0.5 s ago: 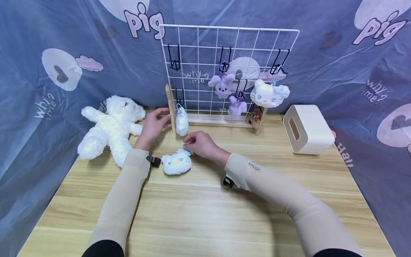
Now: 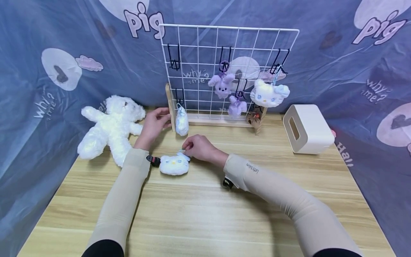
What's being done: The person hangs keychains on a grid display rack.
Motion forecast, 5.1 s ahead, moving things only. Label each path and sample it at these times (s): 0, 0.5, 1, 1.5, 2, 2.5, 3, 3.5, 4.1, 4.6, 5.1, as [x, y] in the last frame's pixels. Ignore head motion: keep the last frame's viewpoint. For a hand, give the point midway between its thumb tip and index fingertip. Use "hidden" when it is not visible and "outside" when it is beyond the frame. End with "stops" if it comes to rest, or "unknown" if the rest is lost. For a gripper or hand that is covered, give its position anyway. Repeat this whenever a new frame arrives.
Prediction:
white Hello Kitty plush keychain: [175, 165] [174, 166] [174, 165] [175, 165] [175, 164] [176, 162] [177, 159] [178, 154] [181, 142] [179, 134] [178, 124]
right hand: [186, 152] [186, 153] [189, 153] [189, 148] [187, 147] [190, 144] [187, 139] [183, 137] [181, 131] [179, 118] [179, 105]

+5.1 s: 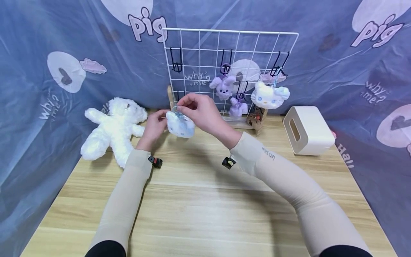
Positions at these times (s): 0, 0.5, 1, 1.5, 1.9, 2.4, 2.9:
white Hello Kitty plush keychain: [180, 125] [180, 114] [180, 104] [178, 95] [177, 95] [176, 93] [177, 92]
right hand: [181, 107] [182, 92] [181, 78] [179, 67] [178, 66] [179, 65] [180, 62]

